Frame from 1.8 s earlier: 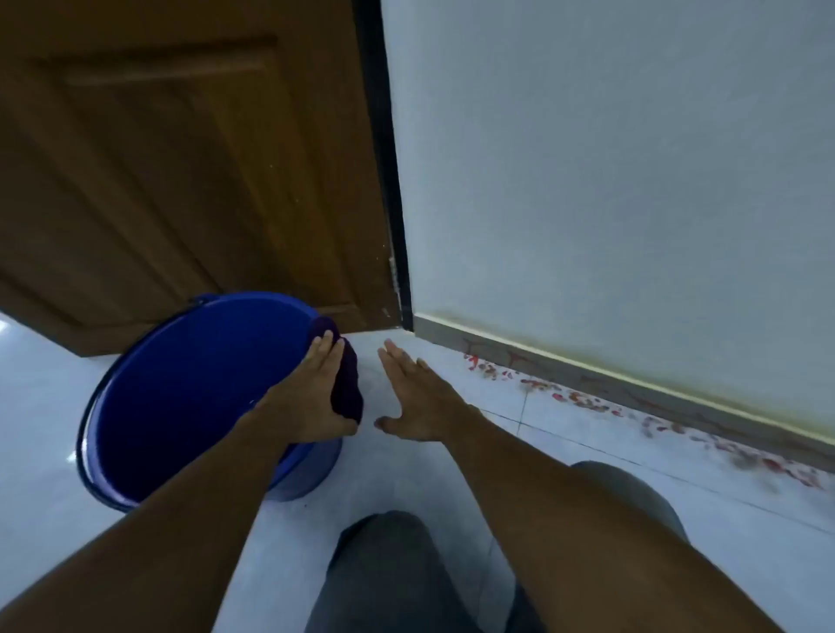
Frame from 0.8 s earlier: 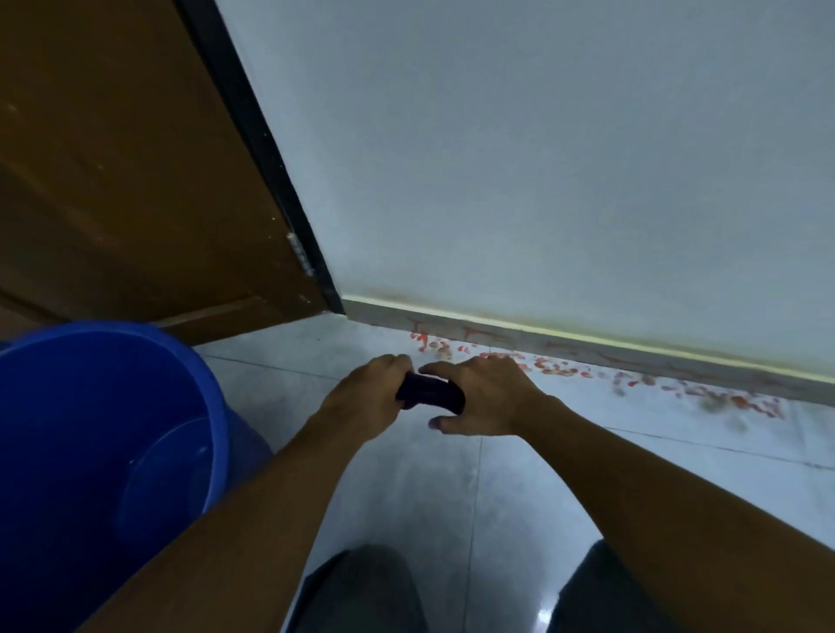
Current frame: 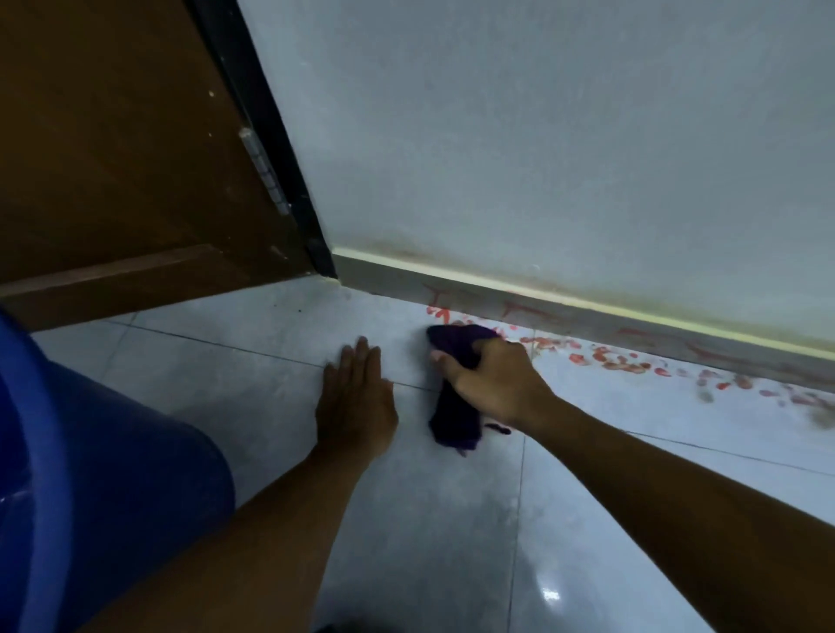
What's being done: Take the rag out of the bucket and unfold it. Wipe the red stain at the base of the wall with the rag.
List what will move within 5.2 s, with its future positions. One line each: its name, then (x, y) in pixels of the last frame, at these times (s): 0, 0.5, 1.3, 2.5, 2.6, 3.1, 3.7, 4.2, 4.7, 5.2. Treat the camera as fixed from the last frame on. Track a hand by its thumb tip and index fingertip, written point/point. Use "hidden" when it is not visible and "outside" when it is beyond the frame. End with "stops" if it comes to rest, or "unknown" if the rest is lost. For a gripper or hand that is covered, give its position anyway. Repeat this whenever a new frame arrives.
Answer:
dark purple rag: (458, 388) (435, 369) (429, 343) (466, 371) (463, 366) (504, 377) (577, 396) (520, 387) (458, 360) (543, 421)
left hand: (386, 377)/(373, 341) (378, 391)/(366, 351) (378, 390)/(369, 351) (379, 387)/(365, 349) (379, 387)/(365, 349) (385, 389)/(378, 350) (386, 388)/(379, 349) (386, 386)/(379, 350) (321, 403)/(293, 375) (323, 405)/(294, 376)
right hand: (442, 354)/(460, 373) (408, 402)/(406, 342) (415, 370)/(412, 324) (426, 380)/(437, 325) (421, 366)/(435, 318) (463, 377)/(472, 332) (528, 372)/(567, 346) (487, 384)/(511, 348) (422, 368)/(416, 325) (523, 451)/(494, 405)

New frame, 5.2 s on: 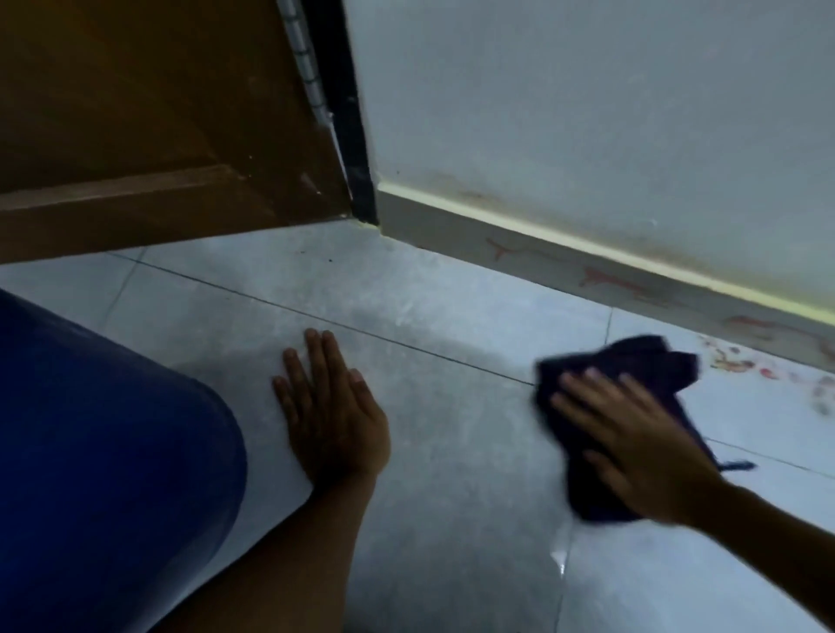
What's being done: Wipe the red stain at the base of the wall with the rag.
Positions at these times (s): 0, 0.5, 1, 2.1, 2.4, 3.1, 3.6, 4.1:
dark purple rag: (620, 420) (601, 395) (738, 414) outside (723, 414) outside outside outside
left hand: (352, 374)/(320, 337) (505, 370)/(498, 322) (592, 389)/(590, 339) (590, 392)/(593, 337) (594, 393)/(586, 338) (760, 439)/(758, 389) outside outside
right hand: (584, 451)/(556, 393) (571, 391)/(574, 338) (703, 380)/(752, 357) (814, 408)/outside (688, 408)/(704, 355) (834, 445)/outside outside outside

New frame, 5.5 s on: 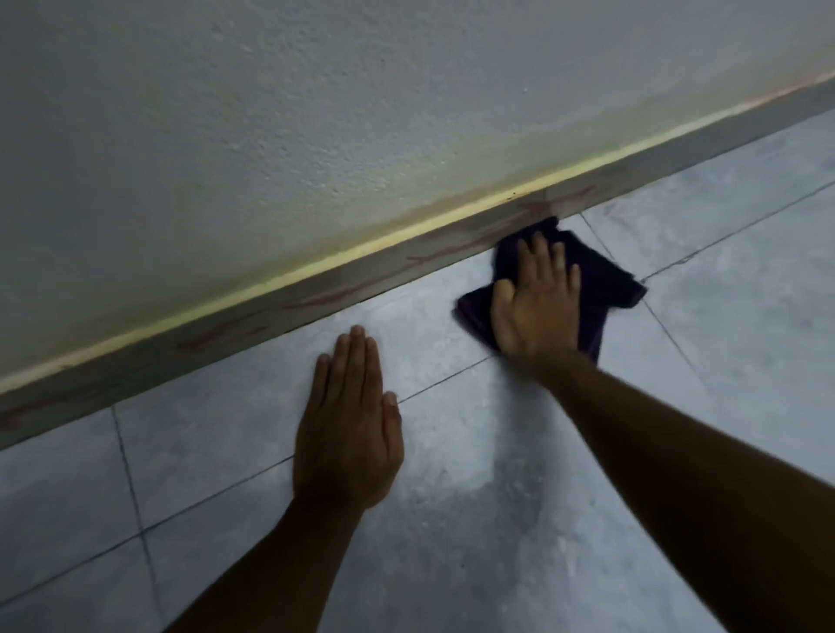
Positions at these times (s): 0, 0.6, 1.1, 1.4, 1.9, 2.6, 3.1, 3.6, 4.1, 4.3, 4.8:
dark purple rag: (549, 291) (507, 320) (608, 261) (558, 291) (608, 264) (381, 375) (598, 264) (620, 263) (526, 246) (585, 221) (454, 283)
left hand: (384, 393)/(362, 342) (385, 396)/(362, 347) (412, 392)/(396, 336) (411, 391)/(393, 339) (400, 395)/(389, 342) (254, 479)/(234, 422) (463, 372)/(451, 314) (475, 366)/(463, 309) (479, 369)/(458, 314) (457, 383)/(443, 316) (385, 392)/(371, 342)
right hand: (495, 288)/(515, 248) (458, 326)/(469, 271) (570, 253)/(594, 215) (510, 282)/(534, 239) (560, 245)/(597, 218) (342, 388)/(335, 330) (557, 250)/(577, 218) (635, 227)/(614, 232) (521, 202)/(576, 185) (590, 176)/(636, 168) (455, 261)/(494, 233)

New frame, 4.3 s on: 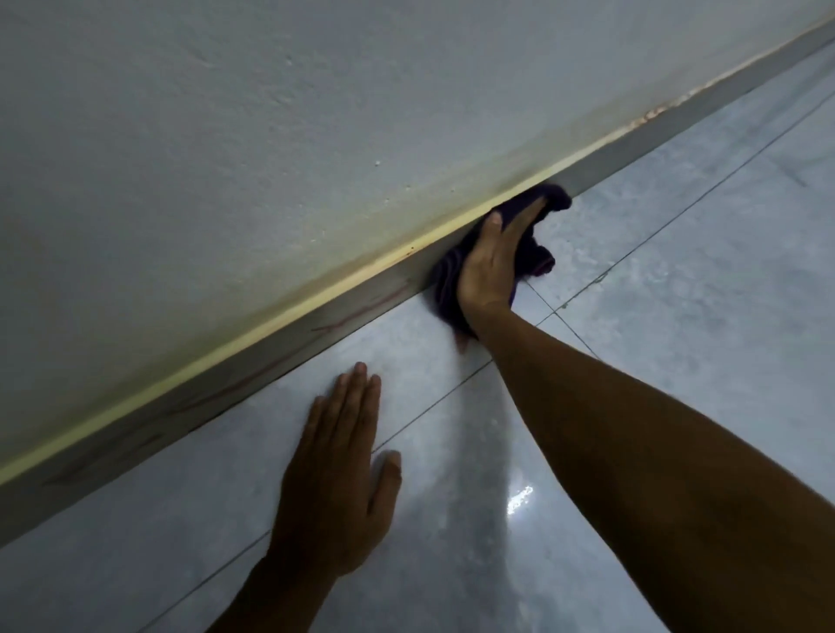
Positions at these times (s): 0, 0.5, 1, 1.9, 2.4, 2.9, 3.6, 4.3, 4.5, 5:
dark purple rag: (496, 258) (372, 344) (428, 344) (406, 346) (449, 339) (318, 440) (176, 510) (134, 563) (143, 554) (162, 558)
left hand: (388, 454)/(365, 382) (311, 479)/(293, 423) (313, 481)/(296, 419) (189, 601)/(164, 523) (180, 599)/(147, 528) outside/(88, 570) outside outside outside outside
right hand: (490, 217)/(533, 202) (368, 322)/(406, 286) (396, 349)/(413, 301) (352, 351)/(394, 311) (419, 337)/(443, 293) (272, 466)/(271, 398) (112, 518)/(117, 450) (73, 585)/(131, 494) (118, 579)/(117, 493) (86, 599)/(134, 498)

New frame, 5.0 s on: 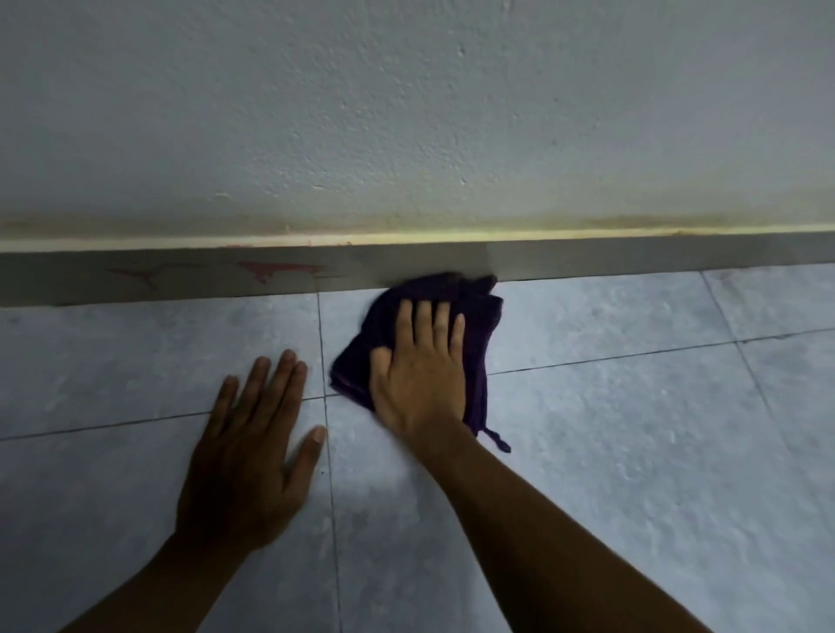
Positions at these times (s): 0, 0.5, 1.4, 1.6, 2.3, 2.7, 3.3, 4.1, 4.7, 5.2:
dark purple rag: (421, 350) (547, 324) (363, 278) (424, 294) (377, 329) (226, 331) (157, 277) (130, 292) (379, 341) (408, 317)
left hand: (314, 431)/(296, 365) (318, 428)/(299, 363) (167, 462)/(161, 403) (166, 468)/(154, 407) (163, 465)/(150, 404) (160, 461)/(129, 404) (165, 460)/(130, 406) (167, 461)/(134, 405) (160, 463)/(128, 407) (157, 470)/(132, 408)
right hand: (381, 346)/(412, 305) (498, 300)/(544, 288) (343, 309)/(345, 262) (383, 320)/(399, 290) (335, 361)/(317, 307) (210, 369)/(171, 321) (199, 280)/(145, 239) (109, 342)/(81, 299) (317, 342)/(338, 310) (375, 344)/(356, 307)

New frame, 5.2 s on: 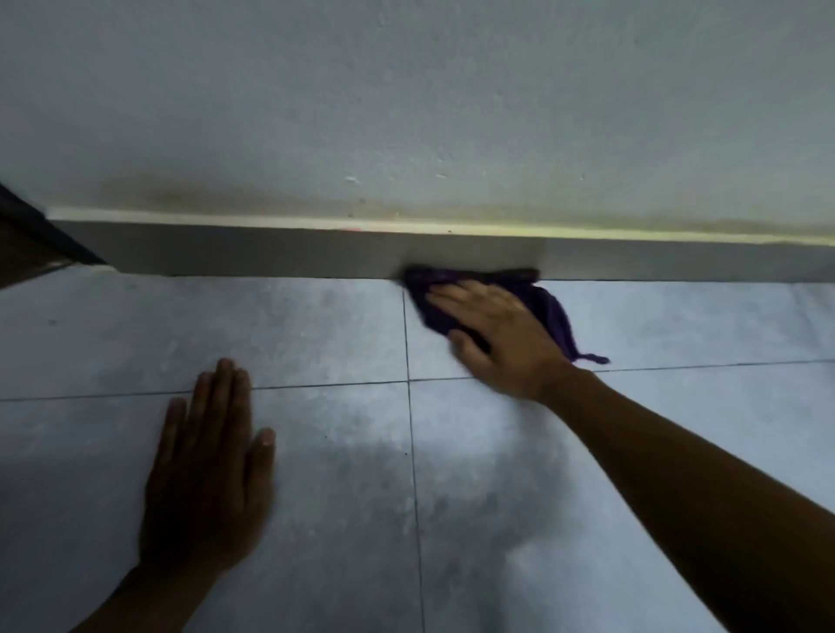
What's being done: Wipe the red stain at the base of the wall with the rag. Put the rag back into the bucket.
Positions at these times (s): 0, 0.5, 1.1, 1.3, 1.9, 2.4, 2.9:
dark purple rag: (493, 311) (439, 331) (540, 336) (369, 354) (293, 423) hidden hidden
left hand: (258, 437)/(235, 377) (262, 435)/(236, 376) (263, 433)/(237, 376) (268, 431)/(241, 377) (167, 397)/(174, 402) unknown
right hand: (459, 335)/(441, 297) (378, 339)/(373, 302) (467, 331)/(483, 300) (325, 392)/(292, 342) (273, 358)/(225, 353) unknown

